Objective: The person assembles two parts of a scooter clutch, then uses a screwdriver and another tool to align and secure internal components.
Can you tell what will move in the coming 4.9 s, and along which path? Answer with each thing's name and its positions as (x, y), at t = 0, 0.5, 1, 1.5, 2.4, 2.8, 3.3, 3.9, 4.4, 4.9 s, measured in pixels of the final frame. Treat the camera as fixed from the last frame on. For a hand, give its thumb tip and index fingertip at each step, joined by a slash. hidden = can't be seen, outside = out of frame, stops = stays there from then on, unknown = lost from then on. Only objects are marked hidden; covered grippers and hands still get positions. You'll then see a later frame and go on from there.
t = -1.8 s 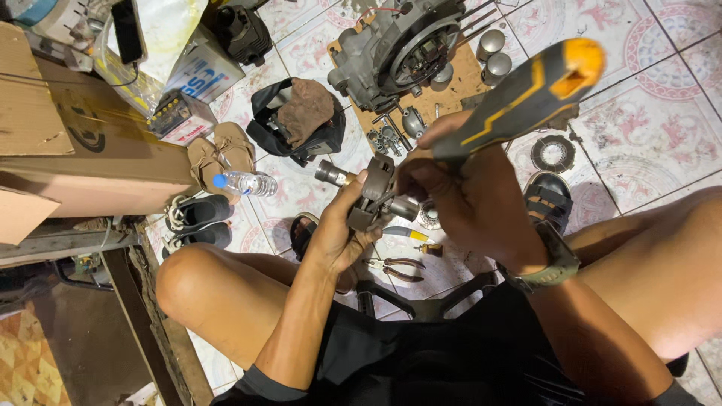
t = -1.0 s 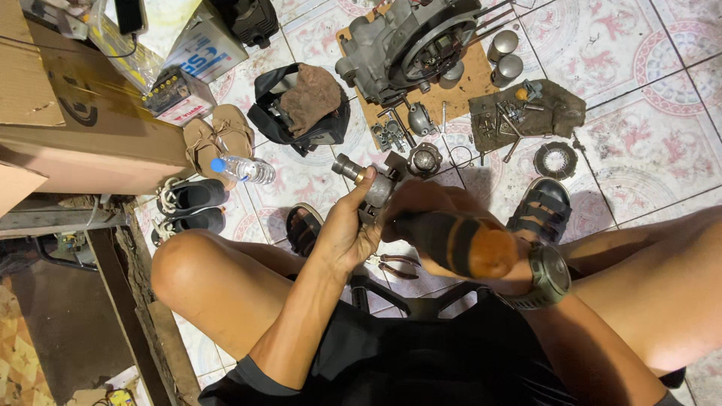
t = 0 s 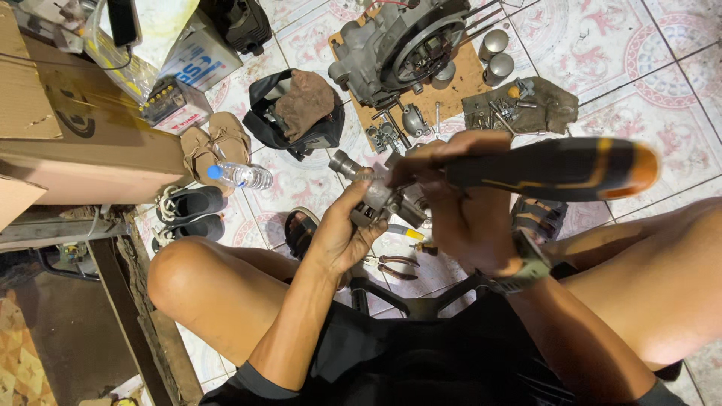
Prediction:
metal clutch assembly with shaft: (379, 196) (389, 200) (369, 196) (369, 195) (390, 199) (398, 192) (383, 195) (370, 190) (369, 192) (377, 187)
black and orange screwdriver: (525, 170) (499, 131) (525, 152) (452, 279) (531, 139) (520, 128) (510, 137) (536, 286) (462, 294) (559, 172)
left hand: (367, 186)/(376, 180) (384, 196)/(386, 189) (353, 171)/(369, 180) (344, 167)/(369, 185) (369, 183)/(387, 191) (363, 193)/(380, 168) (331, 172)/(369, 161) (325, 168)/(364, 165) (331, 169)/(354, 187) (336, 177)/(354, 170)
right hand: (430, 180)/(451, 164) (445, 136)/(451, 128) (444, 152)/(457, 141) (369, 255)/(378, 235) (471, 146)/(469, 136) (484, 130)/(476, 115) (472, 140)/(464, 137) (458, 267)/(433, 234) (374, 262)/(389, 248) (474, 173)/(476, 163)

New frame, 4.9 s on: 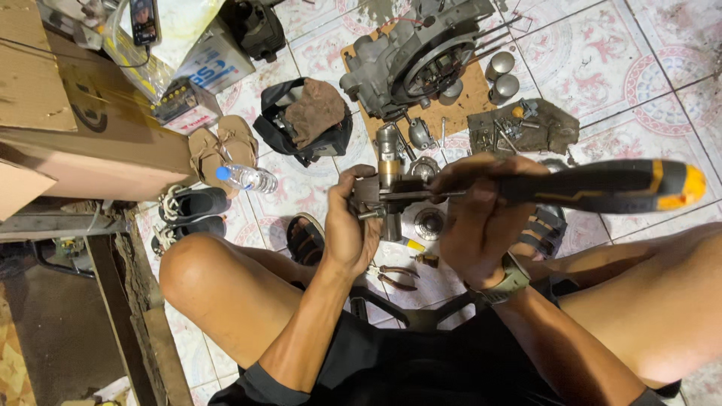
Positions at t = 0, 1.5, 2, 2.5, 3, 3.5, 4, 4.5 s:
metal clutch assembly with shaft: (389, 194) (380, 182) (371, 181) (374, 183) (376, 187) (379, 185) (366, 179) (353, 192)
black and orange screwdriver: (575, 188) (478, 302) (600, 263) (610, 232) (546, 287) (461, 290) (595, 240) (403, 237)
left hand: (350, 183)/(368, 176) (357, 188)/(343, 154) (344, 189)/(337, 156) (343, 183)/(349, 161) (331, 184)/(369, 170) (345, 190)/(362, 177) (330, 176)/(341, 152) (314, 184)/(335, 158)
right hand: (493, 185)/(495, 176) (399, 254)/(408, 246) (479, 214)/(515, 204) (484, 199)/(516, 192) (457, 252)/(449, 224) (387, 237)/(399, 233) (428, 188)/(434, 169) (417, 252)/(423, 251)

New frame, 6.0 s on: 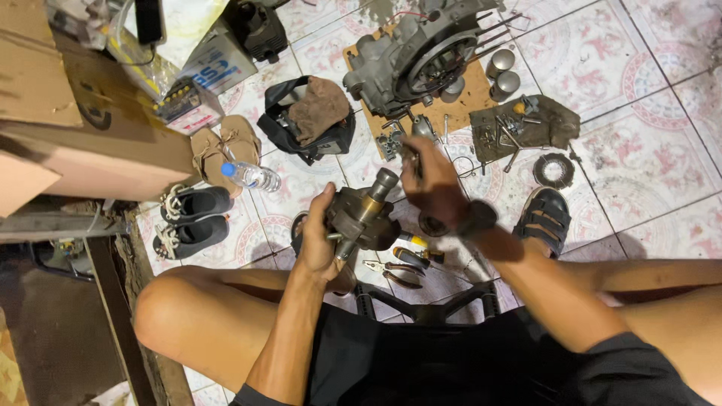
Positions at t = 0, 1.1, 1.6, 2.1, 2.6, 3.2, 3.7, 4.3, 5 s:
metal clutch assembly with shaft: (362, 220) (410, 237) (408, 236) (420, 230) (419, 227) (419, 229) (423, 227) (421, 225) (420, 235)
left hand: (331, 185)/(358, 202) (383, 210)/(408, 240) (393, 211)/(407, 233) (452, 267)/(406, 192) (392, 220)/(414, 225) (391, 224)/(395, 217) (450, 280)/(422, 190) (424, 273)/(399, 211) (390, 225)/(418, 229)
right hand: (405, 168)/(398, 145) (430, 254)/(441, 220) (429, 239)/(446, 223) (437, 233)/(448, 231) (440, 206)/(455, 209) (448, 205)/(458, 211) (446, 233)/(453, 228) (453, 226)/(451, 215) (437, 214)/(454, 211)

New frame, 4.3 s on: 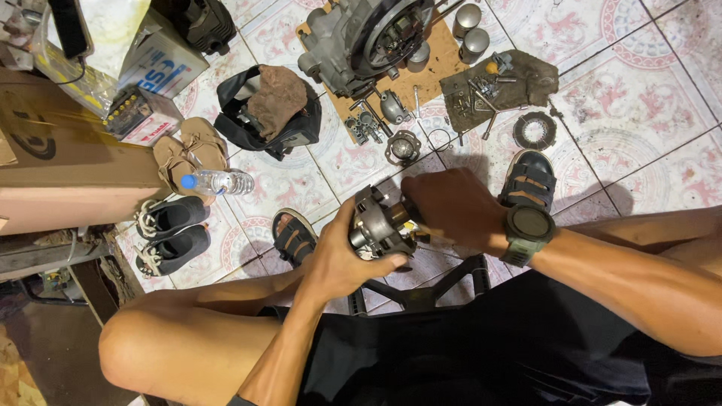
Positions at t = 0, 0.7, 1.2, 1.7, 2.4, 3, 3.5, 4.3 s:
left hand: (390, 275)/(360, 210) (350, 227)/(385, 224) (413, 274)/(357, 190) (373, 243)/(387, 225) (348, 216)/(384, 218) (421, 269)/(380, 200) (366, 249)/(373, 234) (348, 225)/(391, 224)
right hand: (417, 219)/(414, 207) (391, 214)/(410, 209) (415, 222)/(416, 211) (402, 206)/(409, 210) (418, 197)/(423, 201) (420, 232)/(429, 221) (399, 208)/(407, 207) (397, 190)/(411, 198)

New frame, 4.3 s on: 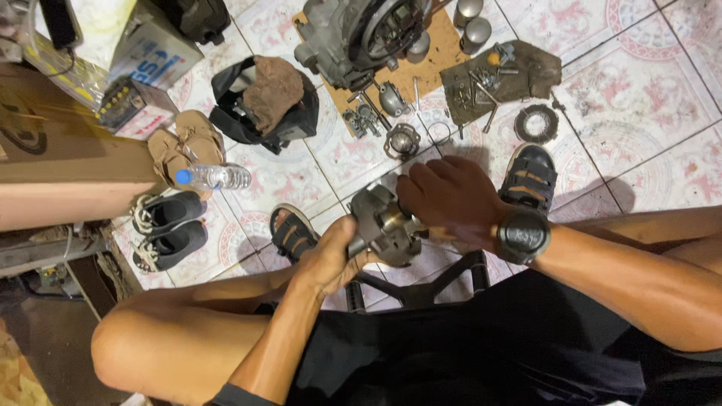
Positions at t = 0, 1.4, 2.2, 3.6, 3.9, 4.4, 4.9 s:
metal clutch assembly with shaft: (385, 224) (384, 231) (380, 227) (386, 241) (379, 237) (303, 207) (317, 213)
left hand: (346, 221)/(389, 220) (409, 270)/(372, 191) (379, 244)/(374, 212) (403, 287)/(379, 208) (395, 280)/(372, 205) (283, 202)/(277, 184) (284, 216)/(305, 219)
right hand: (396, 186)/(411, 195) (403, 232)/(422, 225) (410, 209)/(413, 204) (405, 242)/(412, 237) (397, 250)/(395, 223) (410, 195)/(416, 184) (408, 207)/(400, 183)

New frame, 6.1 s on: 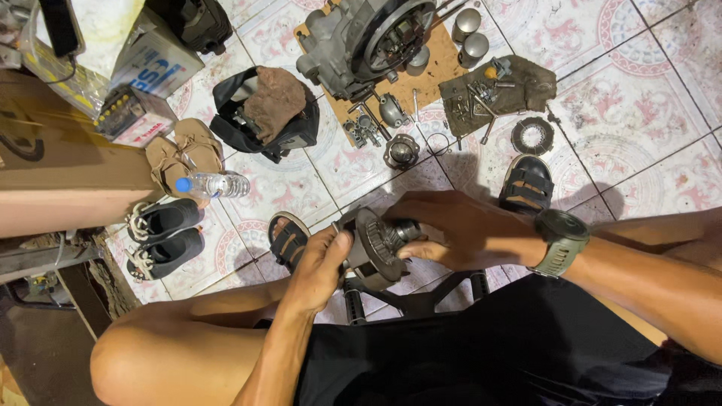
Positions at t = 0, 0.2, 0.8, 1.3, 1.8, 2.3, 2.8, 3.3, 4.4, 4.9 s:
metal clutch assembly with shaft: (368, 250) (367, 250) (374, 257) (376, 252) (375, 248) (384, 250) (383, 244) (389, 248) (415, 278) (397, 256)
round metal clutch gear: (385, 240) (381, 240) (388, 250) (391, 245) (396, 245) (402, 240) (399, 236) hidden hidden hidden
left hand: (349, 235)/(365, 251) (342, 237)/(361, 247) (363, 251)/(383, 247) (372, 268)/(381, 229) (408, 295)/(363, 205) (418, 285)/(368, 208) (376, 237)/(381, 232) (422, 287)/(393, 235) (407, 322)/(426, 262) (428, 302)/(395, 214)
right hand: (402, 255)/(381, 223) (400, 263)/(384, 227) (404, 278)/(397, 234) (403, 258)/(401, 230) (401, 242)/(406, 231) (394, 220)/(408, 239) (414, 232)/(403, 221) (421, 247)/(420, 239) (437, 308)/(470, 300) (418, 245)/(416, 243)

